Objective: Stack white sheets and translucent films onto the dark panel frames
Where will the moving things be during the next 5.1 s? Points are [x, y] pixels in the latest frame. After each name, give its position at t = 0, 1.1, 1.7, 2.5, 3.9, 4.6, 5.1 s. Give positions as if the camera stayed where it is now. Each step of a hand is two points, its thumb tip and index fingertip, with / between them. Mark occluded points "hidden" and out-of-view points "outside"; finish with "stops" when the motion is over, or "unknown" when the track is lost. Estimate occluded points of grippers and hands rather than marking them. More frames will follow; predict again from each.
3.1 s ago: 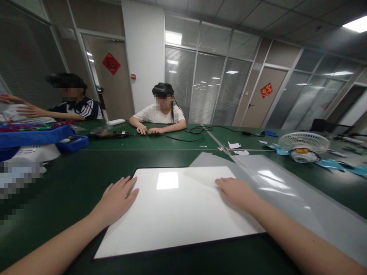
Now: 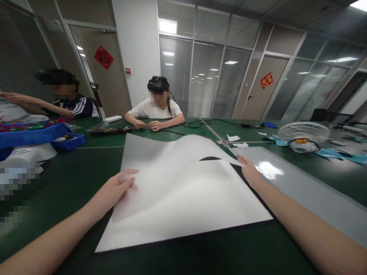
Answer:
translucent frosted film sheet: [178, 173] [182, 188] [181, 186] [182, 190] [182, 192] stops
left hand: [137, 179]/[138, 173] [135, 181]/[128, 167] [134, 183]/[131, 170] [135, 185]/[132, 184] [132, 184]/[133, 178] stops

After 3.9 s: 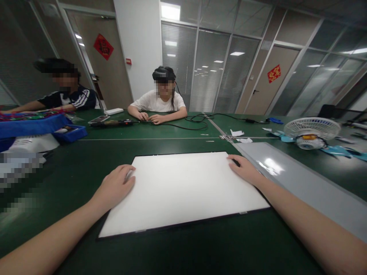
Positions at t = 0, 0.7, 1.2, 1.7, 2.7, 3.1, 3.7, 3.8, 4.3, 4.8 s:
translucent glossy film sheet: [299, 183] [299, 183] [299, 183] [299, 183] [299, 183] [301, 183] [302, 183] [301, 183] [299, 182] [292, 179]
right hand: [232, 165]/[228, 159] [232, 164]/[227, 157] [233, 163]/[229, 157] [234, 163]/[230, 160] [253, 160]/[256, 155] [253, 160]/[259, 163] [253, 160]/[259, 160] [254, 159]/[259, 160] [254, 159]/[259, 159] [252, 157]/[254, 158]

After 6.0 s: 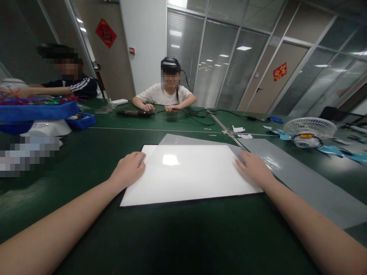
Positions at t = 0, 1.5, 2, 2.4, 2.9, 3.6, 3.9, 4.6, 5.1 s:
translucent glossy film sheet: [202, 162] [196, 160] [191, 156] [201, 156] [208, 148] [206, 165] [205, 167] [194, 168] [191, 169]
left hand: [142, 161]/[145, 156] [144, 161]/[149, 158] [147, 161]/[150, 161] [146, 162]/[149, 160] [147, 162]/[149, 160] [145, 157]/[147, 154] [145, 163]/[149, 155] [141, 164]/[148, 158] [141, 164]/[147, 159]
right hand: [237, 161]/[236, 157] [239, 176]/[233, 160] [236, 168]/[234, 161] [237, 166]/[235, 160] [247, 156]/[243, 153] [243, 159]/[241, 159] [240, 159]/[239, 158] stops

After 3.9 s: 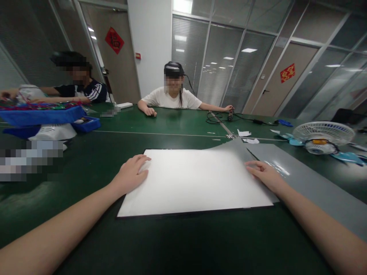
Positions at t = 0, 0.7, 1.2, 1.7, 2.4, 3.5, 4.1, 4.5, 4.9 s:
translucent glossy film sheet: [208, 173] [196, 176] [193, 176] [193, 178] stops
right hand: [246, 167]/[245, 165] [243, 167]/[243, 165] [244, 168]/[243, 165] [245, 167]/[243, 162] [245, 169]/[243, 170] [247, 167]/[244, 169] [267, 169]/[275, 171] [266, 168]/[272, 171] [265, 168]/[271, 169]

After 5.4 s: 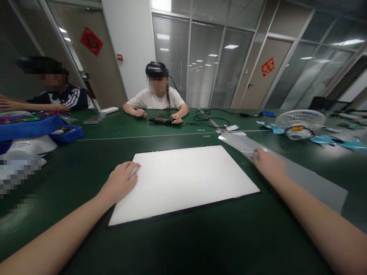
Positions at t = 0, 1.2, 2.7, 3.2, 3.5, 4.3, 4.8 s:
translucent glossy film sheet: [275, 164] [194, 162] [203, 153] [205, 155] [182, 167] [194, 167] [194, 175]
left hand: [135, 174]/[139, 167] [136, 173]/[140, 168] [136, 173]/[139, 168] [137, 173]/[140, 168] [136, 173]/[140, 168] [135, 175]/[139, 169] [129, 167]/[133, 158]
right hand: [252, 156]/[255, 153] [220, 181]/[212, 168] [219, 178]/[220, 163] [230, 168]/[226, 161] [236, 175]/[219, 170] [237, 159]/[233, 158] [235, 161]/[232, 158]

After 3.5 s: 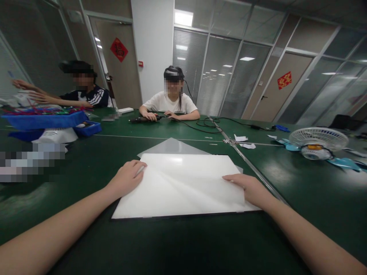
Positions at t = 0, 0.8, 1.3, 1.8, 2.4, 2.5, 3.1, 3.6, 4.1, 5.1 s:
translucent glossy film sheet: [186, 171] [197, 173] [197, 181] [189, 181] [188, 181] stops
left hand: [143, 171]/[146, 166] [141, 173]/[146, 167] [137, 165]/[141, 157] [139, 171]/[144, 164] [141, 170]/[144, 164] [141, 170]/[145, 164] [140, 170]/[145, 165] [140, 170]/[144, 165] [141, 166]/[144, 163] [162, 154]/[162, 155]
right hand: [240, 187]/[223, 179] [243, 171]/[240, 170] [241, 173]/[238, 170] [241, 173]/[239, 166] [241, 173]/[238, 167] [240, 173]/[238, 167] [242, 172]/[241, 168] [244, 173]/[242, 172] [244, 173]/[239, 172] [236, 168]/[235, 171]

